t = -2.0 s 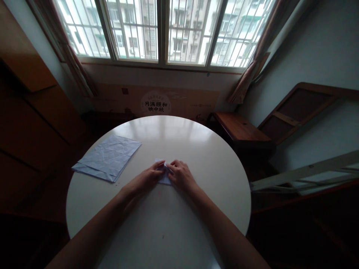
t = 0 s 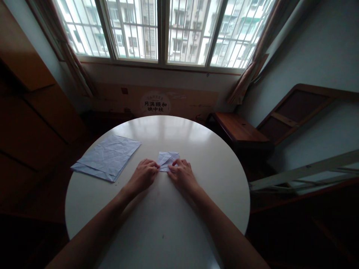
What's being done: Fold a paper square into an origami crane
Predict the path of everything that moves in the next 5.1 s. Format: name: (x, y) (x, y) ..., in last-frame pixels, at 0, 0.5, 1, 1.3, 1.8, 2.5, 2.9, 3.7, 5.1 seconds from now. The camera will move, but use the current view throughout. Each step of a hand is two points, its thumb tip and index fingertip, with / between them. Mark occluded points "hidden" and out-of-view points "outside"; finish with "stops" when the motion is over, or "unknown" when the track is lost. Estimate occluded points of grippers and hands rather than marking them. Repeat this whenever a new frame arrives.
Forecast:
small folded pale blue origami paper: (168, 161) (168, 161) (168, 161) (168, 162) (174, 165) (173, 167) (174, 168) (164, 170) (164, 167)
left hand: (158, 171)/(161, 173) (154, 172)/(158, 177) (155, 171)/(157, 176) (157, 172)/(158, 176) (162, 179)/(167, 180) (160, 173)/(163, 173) (165, 177)/(170, 170) (162, 174)/(166, 171) (159, 170)/(166, 162)
right hand: (168, 172)/(168, 169) (167, 173)/(166, 169) (159, 180)/(158, 169) (171, 169)/(171, 169) (165, 173)/(164, 166) (175, 167)/(173, 164) (178, 166)/(176, 163) (171, 178)/(163, 174) (167, 172)/(169, 173)

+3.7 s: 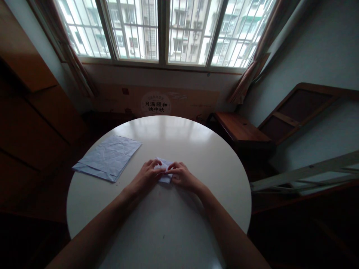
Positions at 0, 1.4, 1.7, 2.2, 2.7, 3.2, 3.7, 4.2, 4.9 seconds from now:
small folded pale blue origami paper: (165, 170) (165, 167) (165, 167) (171, 164) (171, 163) stops
left hand: (162, 174)/(167, 171) (160, 170)/(166, 162) (159, 170)/(163, 170) (164, 174)/(170, 170) (163, 175)/(169, 172) (159, 175)/(168, 170) (156, 174)/(165, 170) (158, 174)/(165, 171) (160, 176)/(170, 170)
right hand: (172, 179)/(164, 174) (168, 172)/(169, 174) (169, 170)/(171, 171) (176, 167)/(178, 169) (176, 167)/(178, 166) (167, 174)/(164, 171) (170, 170)/(171, 173) (176, 170)/(179, 175) (166, 175)/(166, 171)

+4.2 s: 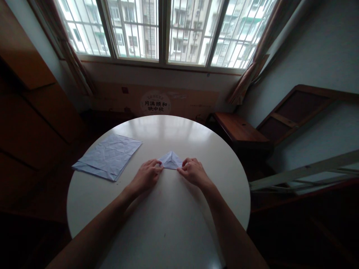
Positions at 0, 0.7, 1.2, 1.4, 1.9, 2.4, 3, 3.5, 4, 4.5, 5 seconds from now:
small folded pale blue origami paper: (171, 161) (171, 160) (172, 161) (171, 161) (170, 160) (170, 161) (169, 163) (169, 162) (169, 162) (174, 170) (168, 171)
left hand: (159, 173)/(166, 170) (161, 175)/(170, 169) (161, 173)/(168, 170) (160, 174)/(167, 171) (162, 171)/(166, 164) (159, 172)/(169, 172) (160, 173)/(170, 162) (163, 172)/(164, 163) (167, 176)/(171, 171) (163, 174)/(168, 180) (165, 175)/(165, 166)
right hand: (177, 169)/(180, 174) (167, 174)/(166, 170) (176, 168)/(178, 172) (177, 168)/(179, 173) (175, 169)/(175, 169) (175, 172)/(173, 171) (175, 169)/(172, 159) (180, 166)/(176, 159) (179, 165)/(178, 165) (173, 166)/(173, 165) (177, 168)/(174, 164)

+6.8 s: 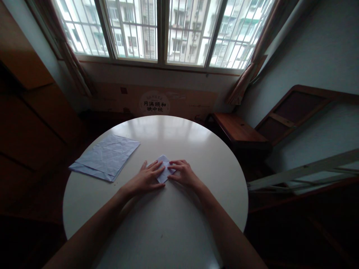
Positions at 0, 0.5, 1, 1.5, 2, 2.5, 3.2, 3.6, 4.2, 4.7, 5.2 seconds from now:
small folded pale blue origami paper: (164, 170) (164, 168) (164, 166) (163, 167) (165, 168) (165, 172) (166, 176) (165, 177) (163, 180) (163, 176) (169, 166)
left hand: (164, 186)/(166, 167) (159, 183)/(165, 167) (161, 177)/(164, 167) (157, 180)/(165, 169) (158, 173)/(166, 169) (156, 175)/(164, 166) (155, 173)/(162, 168) (158, 170)/(160, 171) (160, 168)/(160, 170) (160, 171)/(163, 162) (161, 175)/(171, 172)
right hand: (168, 178)/(167, 169) (168, 179)/(168, 167) (170, 173)/(168, 169) (170, 171)/(168, 171) (168, 178)/(167, 168) (174, 174)/(167, 168) (174, 171)/(169, 168) (169, 168)/(175, 174) (166, 178)/(165, 168) (172, 171)/(172, 173) (177, 166)/(183, 149)

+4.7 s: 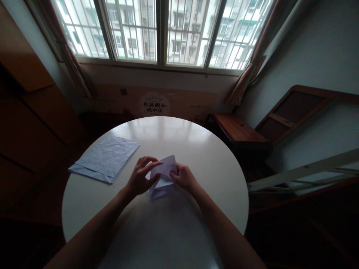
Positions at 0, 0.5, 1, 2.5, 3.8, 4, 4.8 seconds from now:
small folded pale blue origami paper: (163, 177) (169, 167) (166, 168) stops
left hand: (160, 172)/(163, 164) (161, 177)/(171, 173) (157, 172)/(161, 174) (158, 172)/(161, 165) (161, 178)/(167, 175) (160, 177)/(166, 173) (161, 176)/(168, 172)
right hand: (172, 173)/(172, 174) (176, 167)/(182, 150) (178, 165)/(181, 151) (172, 172)/(172, 171) (178, 168)/(176, 167) (175, 169)/(174, 168) (169, 173)/(167, 170)

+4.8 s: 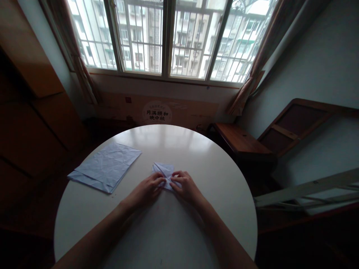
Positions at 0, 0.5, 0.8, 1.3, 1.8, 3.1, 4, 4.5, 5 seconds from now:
small folded pale blue origami paper: (165, 176) (166, 176) (165, 177) (163, 178) (163, 178) (159, 173) (160, 172) (155, 176) (153, 176)
left hand: (162, 188)/(169, 183) (163, 187)/(168, 176) (165, 188)/(167, 176) (163, 187)/(160, 175) (161, 184)/(154, 170) (160, 184)/(157, 171) (165, 191)/(167, 178) stops
right hand: (171, 184)/(168, 181) (169, 185)/(166, 181) (173, 184)/(169, 180) (169, 186)/(167, 182) (169, 187)/(167, 183) (177, 187)/(176, 175) (181, 178)/(180, 177) (179, 179)/(177, 181) (177, 183)/(176, 186)

